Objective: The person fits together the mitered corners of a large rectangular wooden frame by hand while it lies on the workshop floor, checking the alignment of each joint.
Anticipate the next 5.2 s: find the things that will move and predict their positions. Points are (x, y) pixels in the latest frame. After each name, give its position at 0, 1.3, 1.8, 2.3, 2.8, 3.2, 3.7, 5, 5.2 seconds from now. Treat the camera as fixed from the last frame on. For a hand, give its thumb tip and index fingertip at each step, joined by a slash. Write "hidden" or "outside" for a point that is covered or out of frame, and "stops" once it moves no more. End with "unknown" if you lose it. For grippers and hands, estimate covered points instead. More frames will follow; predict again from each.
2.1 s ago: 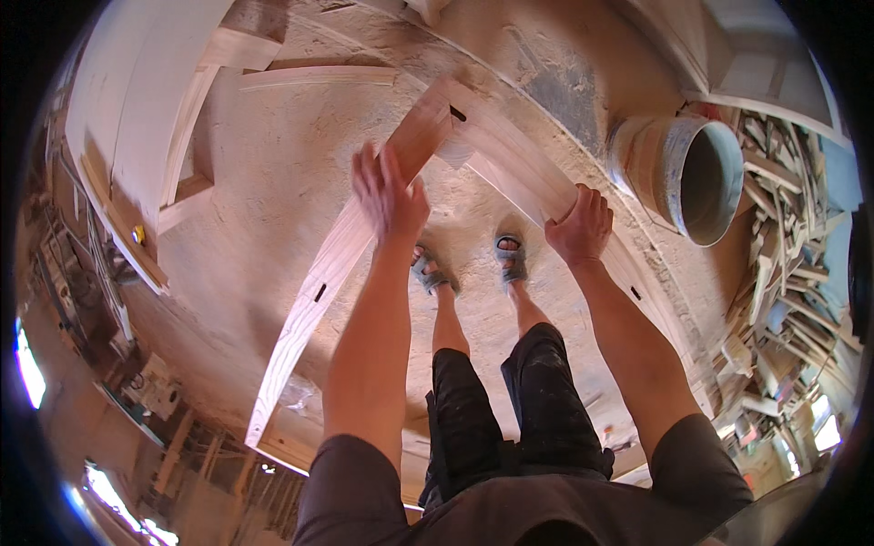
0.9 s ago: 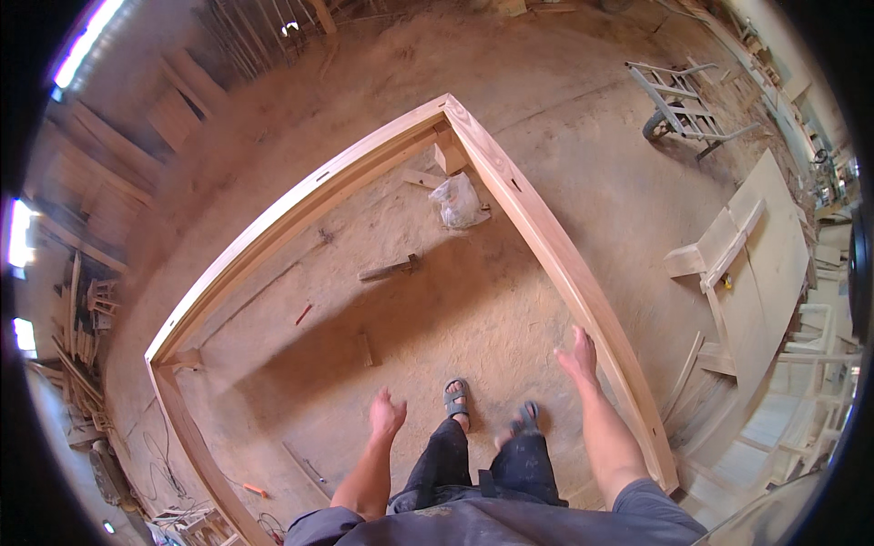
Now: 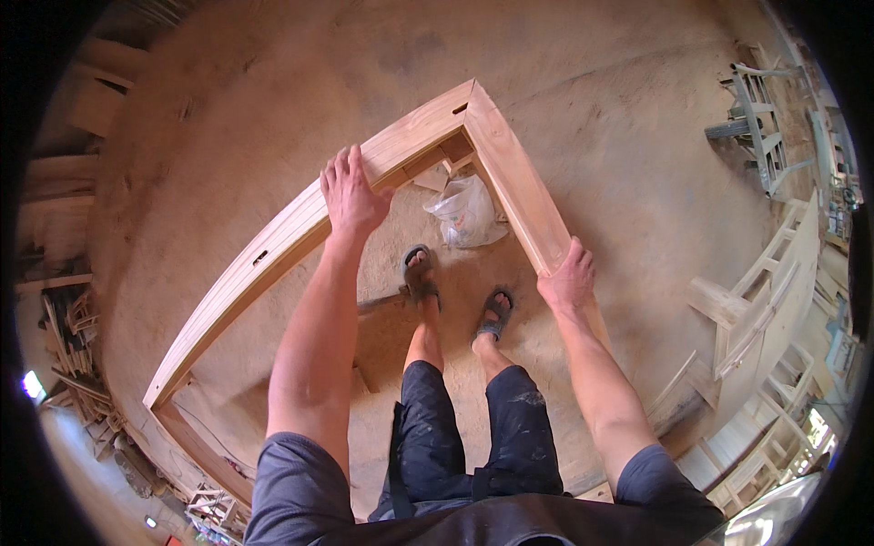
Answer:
large rectangular wooden frame: (467, 109) (467, 95) (471, 96) (467, 96) (468, 97) (470, 96) (470, 93) (469, 111) (473, 92)
left hand: (385, 188)/(354, 144) (381, 186)/(366, 157) (383, 185)/(368, 157) (381, 186)/(365, 156) (381, 183)/(364, 157) (382, 185)/(363, 159) (376, 189)/(360, 158) (378, 209)/(360, 174) (376, 207)/(360, 176)
right hand: (544, 271)/(577, 237) (552, 275)/(575, 254) (553, 278)/(576, 255) (555, 274)/(575, 252) (554, 276)/(575, 253) (552, 276)/(575, 253) (541, 274)/(567, 250) (527, 156)/(538, 159) (501, 155)/(512, 151)

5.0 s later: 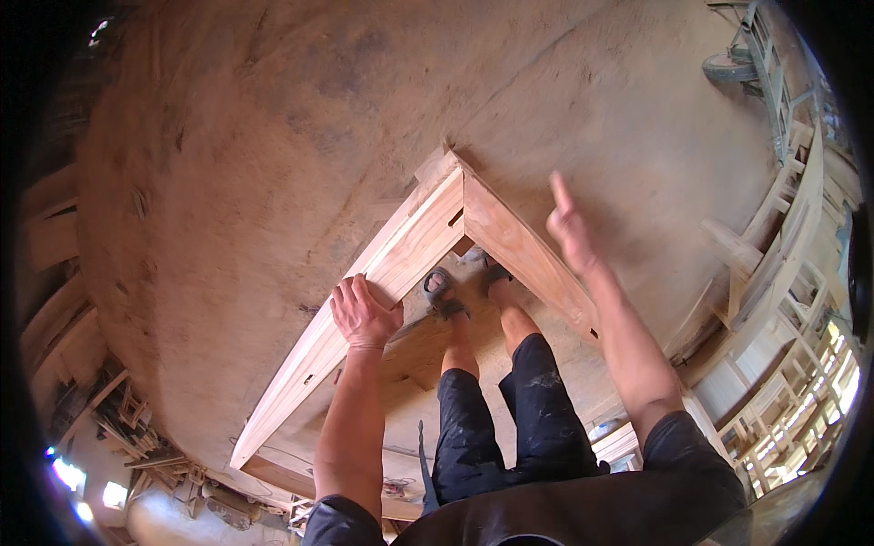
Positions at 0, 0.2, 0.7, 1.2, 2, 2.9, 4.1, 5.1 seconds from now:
large rectangular wooden frame: (462, 202) (463, 204) (464, 207) (466, 204) (467, 199) (468, 202) (459, 242) (457, 229)
left hand: (392, 299)/(360, 275) (389, 299)/(360, 276) (385, 296)/(363, 273) (381, 295)/(367, 277) (392, 292)/(366, 270) (393, 286)/(368, 265) (539, 265)/(513, 233) (538, 267)/(493, 237)
right hand: (535, 220)/(542, 194) (507, 228)/(511, 190) unknown

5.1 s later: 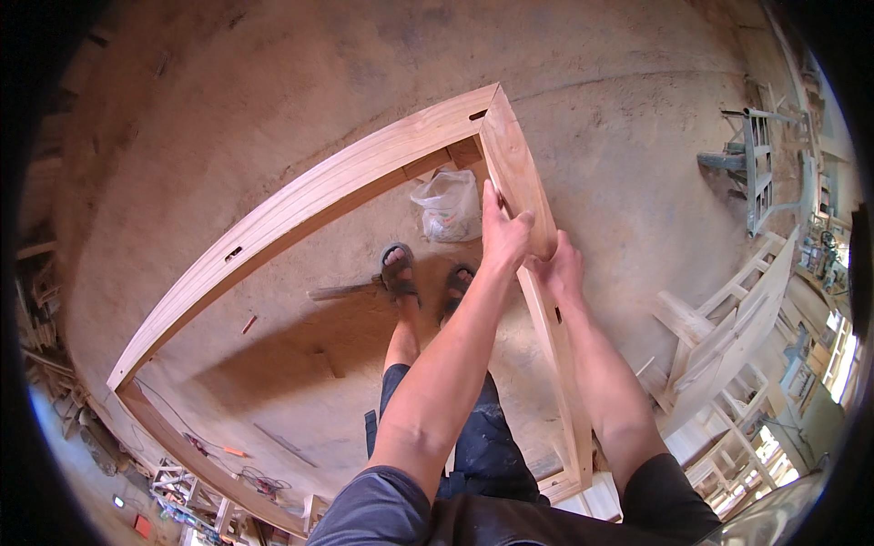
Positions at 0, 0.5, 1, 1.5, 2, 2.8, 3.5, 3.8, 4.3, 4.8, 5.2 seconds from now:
large rectangular wooden frame: (489, 109) (513, 105) (470, 137) (470, 137) (470, 137) (118, 373) stops
left hand: (528, 214)/(492, 180) (360, 413)/(341, 397) (401, 481)/(394, 470) (327, 488)/(326, 484) (243, 465)/(246, 462) (140, 398)/(134, 398) (140, 398)/(136, 398) (140, 398)/(136, 398) (140, 398)/(136, 398) (127, 381)/(123, 382) (129, 382)/(124, 383)
right hand: (520, 258)/(553, 236) (553, 265)/(570, 243) (534, 339)/(541, 312) (290, 401)/(292, 388) (169, 372)/(162, 355) (133, 365)/(119, 351) (129, 360)/(122, 355) (128, 361)/(122, 356) (129, 362)/(121, 356) (125, 377)/(117, 363) (125, 379)/(115, 366)

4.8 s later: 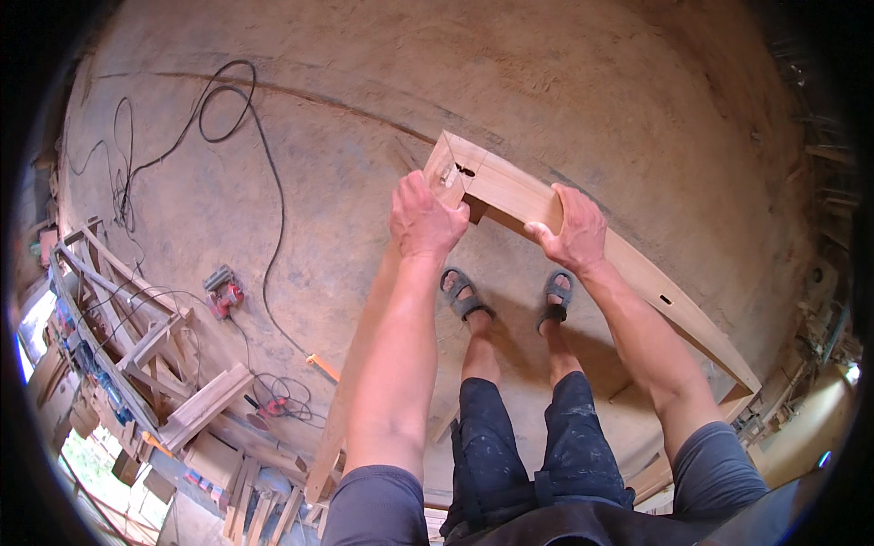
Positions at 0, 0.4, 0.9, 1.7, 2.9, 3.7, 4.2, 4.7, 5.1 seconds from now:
large rectangular wooden frame: (456, 161) (465, 172) (471, 178) (462, 170) (461, 154) (460, 151) stops
left hand: (460, 203)/(425, 178) (465, 212)/(427, 182) (470, 218)/(431, 185) (464, 211)/(426, 179) (456, 199)/(426, 178) (457, 196)/(424, 176) (459, 196)/(425, 175) (466, 196)/(425, 175) (468, 196)/(428, 176)
right hand: (531, 227)/(558, 189) (533, 233)/(558, 190) (536, 236)/(561, 192) (563, 232)/(561, 192) (561, 224)/(559, 186) (560, 221)/(557, 186) (559, 219)/(557, 187) stops

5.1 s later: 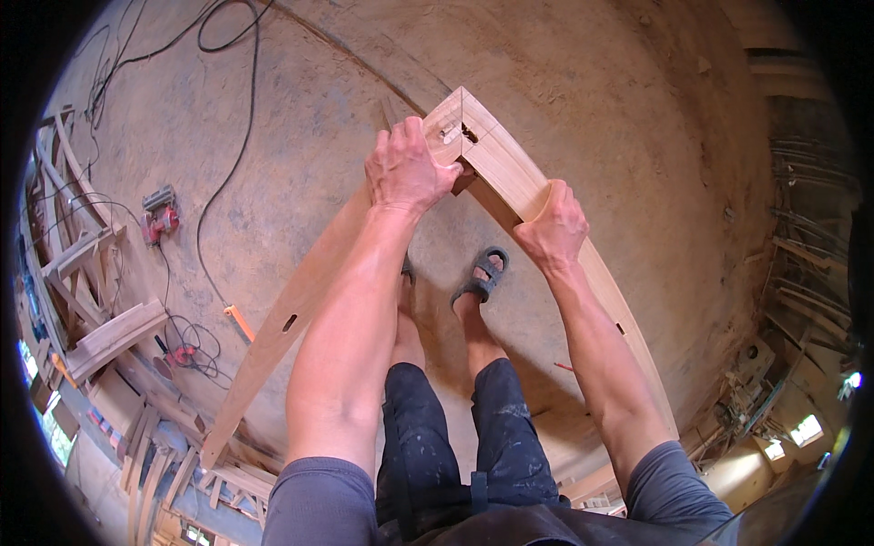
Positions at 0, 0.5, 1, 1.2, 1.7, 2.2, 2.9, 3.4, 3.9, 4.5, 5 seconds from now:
large rectangular wooden frame: (463, 120) (459, 130) (467, 145) (465, 148) (453, 143) (450, 121) (670, 432) stops
left hand: (453, 167)/(418, 133) (451, 173)/(419, 139) (454, 183)/(424, 143) (449, 182)/(421, 144) (442, 181)/(414, 142) (406, 204)/(366, 139) (346, 231)/(319, 173) (416, 279)/(434, 221) (548, 363)/(569, 323) (616, 395)/(628, 371) (637, 433)/(648, 416)
right hand: (537, 213)/(547, 193) (537, 220)/(545, 194) (538, 227)/(547, 198) (535, 227)/(546, 197) (530, 222)/(542, 196) (519, 213)/(548, 176) (410, 426)/(424, 417) (403, 438)/(414, 431) (446, 458)/(445, 453) (510, 479)/(507, 474) (565, 479)/(564, 478)

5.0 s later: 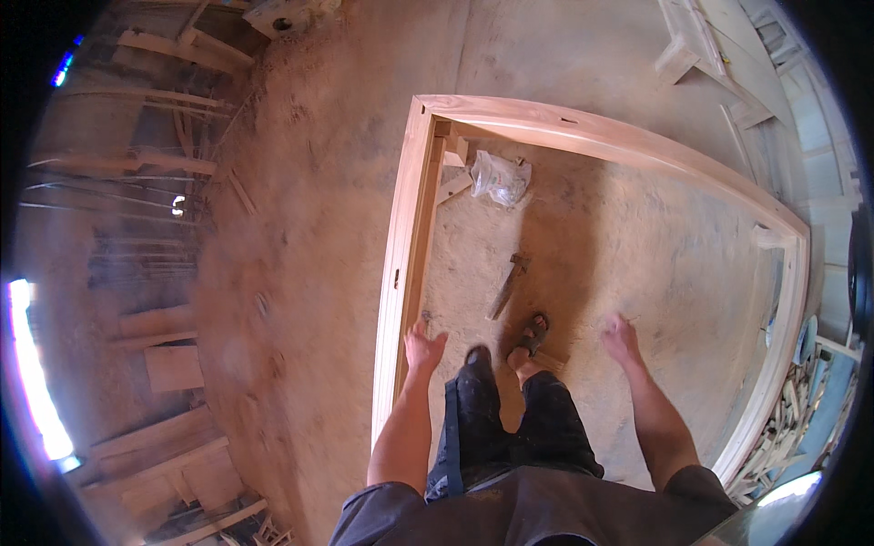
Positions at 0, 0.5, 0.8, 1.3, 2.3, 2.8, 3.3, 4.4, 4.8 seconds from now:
left hand: (447, 333)/(422, 318) (430, 190)/(394, 178) (440, 169)/(412, 164) (437, 167)/(413, 163) (435, 168)/(413, 164) (436, 172)/(414, 165) (443, 173)/(416, 171) (446, 181)/(417, 177) (433, 179)/(409, 176)
right hand: (606, 331)/(610, 322) (551, 157)/(552, 121) (534, 138)/(529, 101) (536, 129)/(532, 110) (537, 130)/(532, 110) (538, 132)/(533, 112) (537, 134)/(530, 110) (535, 136)/(531, 110) (527, 131)/(521, 106)

